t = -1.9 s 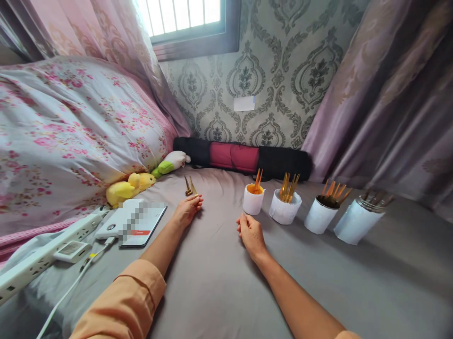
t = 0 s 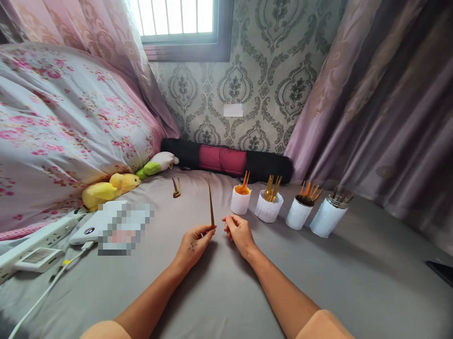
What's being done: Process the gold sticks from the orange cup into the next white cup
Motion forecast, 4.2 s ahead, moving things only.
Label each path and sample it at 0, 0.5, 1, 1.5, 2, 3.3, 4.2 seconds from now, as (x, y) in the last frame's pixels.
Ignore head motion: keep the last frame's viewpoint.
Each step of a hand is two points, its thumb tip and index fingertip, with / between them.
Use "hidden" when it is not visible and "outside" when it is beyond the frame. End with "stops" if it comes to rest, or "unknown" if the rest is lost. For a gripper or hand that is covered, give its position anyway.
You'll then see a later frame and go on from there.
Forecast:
gold spoon: (212, 209) (219, 207) (221, 213) (221, 212) (224, 217) (227, 214) (229, 212)
left hand: (216, 231)/(219, 226) (216, 234)/(222, 234) (217, 237)/(222, 241) (222, 236)/(221, 238) (217, 236)/(220, 230) stops
right hand: (226, 215)/(222, 221) (222, 214)/(218, 220) (218, 217)/(217, 220) (218, 217)/(216, 220) (222, 217)/(219, 219) (238, 187)/(235, 192) (242, 181)/(242, 188)

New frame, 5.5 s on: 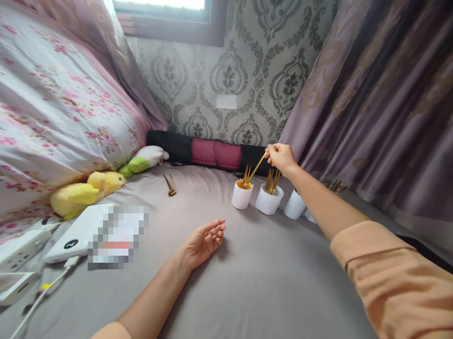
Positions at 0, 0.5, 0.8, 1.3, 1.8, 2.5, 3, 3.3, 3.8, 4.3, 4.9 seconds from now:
gold spoon: (256, 168) (246, 174) stops
right hand: (265, 144)/(265, 151) (248, 156)/(246, 161) (245, 161)/(243, 165) (244, 164)/(242, 168) (245, 165)/(242, 165) (245, 166)/(245, 163) (247, 163)/(247, 162) (249, 162)/(247, 161) (255, 164)/(252, 165) (264, 176)/(260, 183) (244, 202)/(240, 211)

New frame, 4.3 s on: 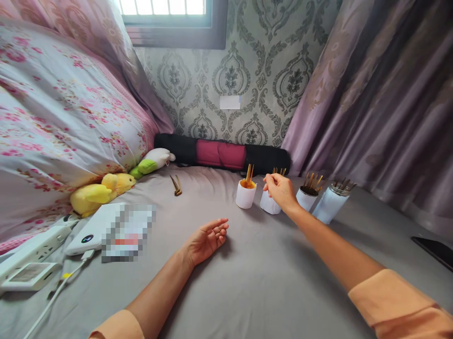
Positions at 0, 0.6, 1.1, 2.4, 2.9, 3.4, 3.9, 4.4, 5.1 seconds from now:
right hand: (267, 175)/(263, 182) (247, 202)/(243, 210) (236, 209)/(231, 219) stops

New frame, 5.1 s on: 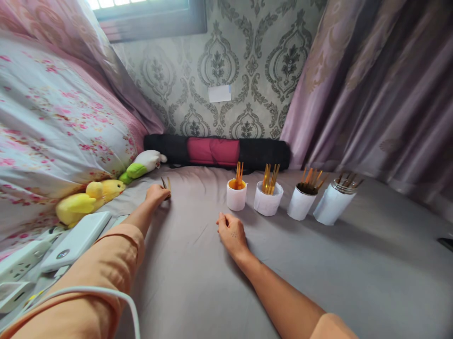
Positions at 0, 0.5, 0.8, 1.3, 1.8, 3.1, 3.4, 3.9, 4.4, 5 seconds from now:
gold spoon: (168, 186) (169, 187) (168, 186) (167, 186) (169, 189) (192, 204) (197, 209) (201, 210) (205, 204) (215, 204)
left hand: (168, 195)/(167, 195) (170, 188)/(167, 188) (170, 188)/(169, 186) (173, 191)/(172, 189) (175, 198)/(174, 193) (200, 217)/(201, 213) (204, 223)/(207, 218) (208, 229)/(212, 224) (206, 231)/(213, 226) (207, 235)/(216, 231)

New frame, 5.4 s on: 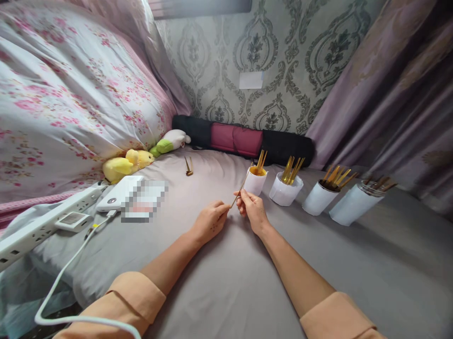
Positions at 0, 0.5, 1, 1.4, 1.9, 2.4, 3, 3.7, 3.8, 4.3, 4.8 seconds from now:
gold spoon: (239, 192) (239, 193) (241, 191) (241, 191) (241, 192) (241, 194) (244, 191) (247, 197) (247, 198) (251, 195) (252, 196)
left hand: (228, 212)/(235, 213) (228, 211)/(233, 213) (230, 212)/(235, 213) (231, 212)/(236, 210) (235, 214)/(236, 209) (235, 214)/(236, 206) (238, 215)/(239, 207) (240, 219)/(242, 213) stops
right hand: (242, 189)/(235, 195) (240, 191)/(235, 196) (239, 191)/(235, 196) (240, 191)/(235, 195) (241, 190)/(236, 194) (243, 190)/(239, 195) (243, 191)/(240, 197) (248, 187)/(245, 193) (251, 185)/(248, 190) (266, 169)/(262, 176) (270, 166)/(268, 173)

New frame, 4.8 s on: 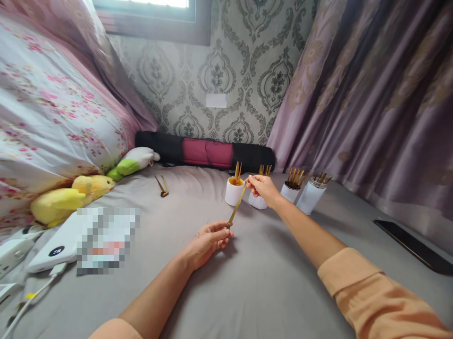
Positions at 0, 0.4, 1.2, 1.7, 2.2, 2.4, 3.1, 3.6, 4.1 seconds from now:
gold spoon: (237, 205) (242, 198) (254, 165) (249, 164) (244, 172) stops
left hand: (231, 232)/(232, 225) (225, 224)/(227, 221) (211, 214)/(215, 213) stops
right hand: (247, 175)/(247, 182) (254, 169)/(255, 176) (268, 141)/(265, 148) (260, 140)/(258, 147) (250, 152)/(248, 157) (246, 156)/(245, 161) (244, 162)/(242, 166) (244, 163)/(242, 166) (247, 165)/(243, 168)

